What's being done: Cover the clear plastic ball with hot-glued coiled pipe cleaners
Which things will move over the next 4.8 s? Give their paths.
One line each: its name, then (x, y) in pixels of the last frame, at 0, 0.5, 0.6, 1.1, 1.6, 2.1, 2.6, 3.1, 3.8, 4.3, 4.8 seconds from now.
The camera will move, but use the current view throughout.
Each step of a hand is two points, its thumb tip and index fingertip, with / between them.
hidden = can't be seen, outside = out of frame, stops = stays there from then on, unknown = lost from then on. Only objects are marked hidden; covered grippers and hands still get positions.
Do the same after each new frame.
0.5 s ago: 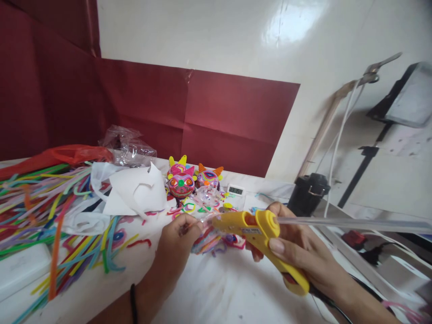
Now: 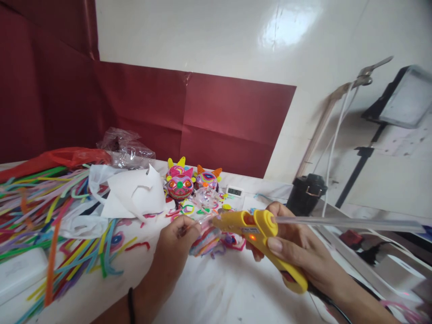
yellow hot glue gun: (259, 235) (261, 231) (262, 229) (263, 233) (268, 227) (272, 223) (279, 220) (254, 261) (220, 313) stops
plastic ball with rainbow pipe cleaner coils: (205, 238) (205, 236) (205, 236) (205, 237) (204, 235) (204, 234) (204, 232) (199, 229) (213, 240) (221, 249) (221, 252)
left hand: (200, 224)/(195, 235) (199, 223)/(195, 234) (199, 223)/(195, 233) (199, 224)/(195, 235) (196, 221)/(193, 232) (195, 221)/(190, 232) (193, 218)/(189, 228) (191, 217)/(186, 227) (206, 232)/(198, 242) (216, 240)/(206, 251) (214, 240)/(206, 251)
right hand: (267, 238)/(266, 227) (270, 235)/(269, 220) (271, 234)/(270, 219) (271, 240)/(269, 228) (276, 233)/(275, 222) (281, 228)/(279, 217) (286, 226)/(281, 214) (268, 283)/(270, 256) (241, 241)/(238, 229) (240, 239)/(238, 239) (250, 238)/(232, 245)

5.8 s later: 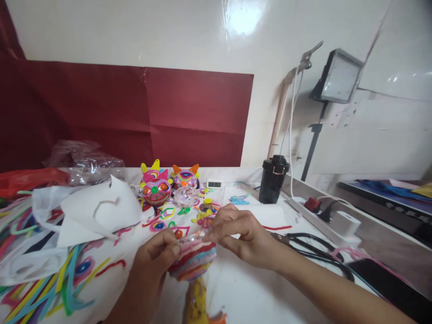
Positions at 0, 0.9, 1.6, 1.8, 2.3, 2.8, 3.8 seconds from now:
plastic ball with rainbow pipe cleaner coils: (193, 257) (195, 257) (199, 263) (198, 264) (195, 266) (203, 256) (200, 264)
left hand: (182, 242)/(173, 257) (180, 249)/(169, 263) (186, 254)/(174, 265) (185, 254)/(176, 264) (186, 251)/(176, 265) (193, 248)/(194, 236) (198, 248)/(190, 260)
right hand: (213, 236)/(205, 247) (206, 247)/(215, 233) (210, 253)/(211, 245) (211, 251)/(214, 245) (211, 252)/(212, 246) (204, 257)/(211, 253) (210, 244)/(211, 248)

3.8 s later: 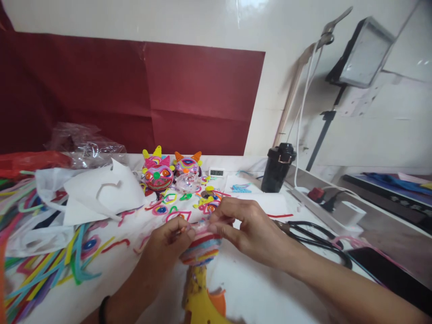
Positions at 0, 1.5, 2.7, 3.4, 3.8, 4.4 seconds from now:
yellow hot glue gun: (199, 303) (197, 297) (242, 212) (233, 212) (228, 215) (233, 213)
plastic ball with rainbow pipe cleaner coils: (200, 245) (177, 217) (180, 227) (180, 235) stops
left hand: (198, 230)/(191, 241) (164, 208)/(168, 207) (168, 231)/(156, 220) (177, 220)/(165, 222) (177, 217)/(170, 227) (175, 216)/(167, 226)
right hand: (210, 227)/(212, 231) (198, 303)/(200, 296) (255, 219)/(240, 198) (246, 218)/(236, 197) (241, 223)/(237, 197) (243, 222)/(242, 194)

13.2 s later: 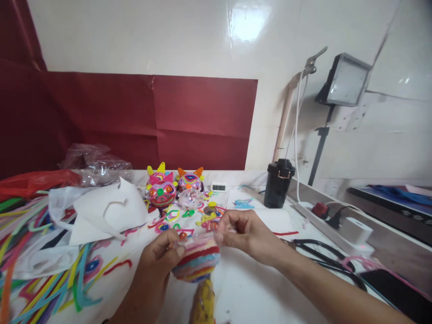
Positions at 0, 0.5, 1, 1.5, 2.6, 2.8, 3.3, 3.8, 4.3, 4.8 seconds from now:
plastic ball with rainbow pipe cleaner coils: (196, 258) (197, 259) (199, 260) (208, 265) (215, 264) (214, 259) (214, 259) (207, 247) (207, 255) (201, 250)
left hand: (185, 243)/(175, 253) (185, 243)/(175, 255) (185, 243)/(180, 250) (197, 245)/(195, 256) (203, 261)/(198, 272) (204, 265)/(199, 277) (209, 274)/(199, 282) unknown
right hand: (212, 244)/(221, 240) (211, 240)/(222, 234) (212, 247)/(215, 240) (216, 258)/(221, 250) (224, 256)/(217, 264) (225, 261)/(222, 272) (229, 266)/(224, 276) (219, 264)/(211, 274) (218, 262)/(212, 274) (216, 254)/(216, 266)

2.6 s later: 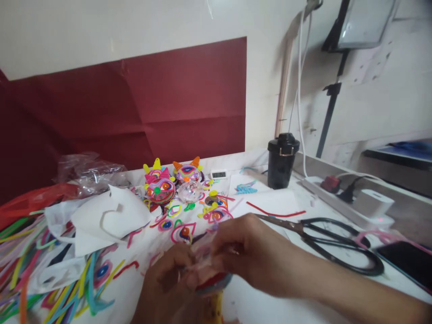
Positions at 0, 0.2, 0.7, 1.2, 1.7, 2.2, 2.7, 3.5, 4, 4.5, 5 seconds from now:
plastic ball with rainbow pipe cleaner coils: (209, 268) (208, 263) (207, 263) (200, 250) (202, 258) (195, 253) (191, 250) (191, 258) (188, 256) (183, 249) (183, 254)
left hand: (197, 267)/(194, 277) (198, 271)/(194, 282) (202, 282)/(194, 288) unknown
right hand: (218, 259)/(210, 269) (218, 266)/(214, 280) (223, 270)/(218, 282) (213, 268)/(205, 280) (213, 264)/(207, 278) (211, 255)/(210, 270) (199, 246)/(196, 260) (202, 232)/(201, 240) (203, 228)/(197, 236) (199, 219)/(196, 229) (190, 226)/(186, 235)

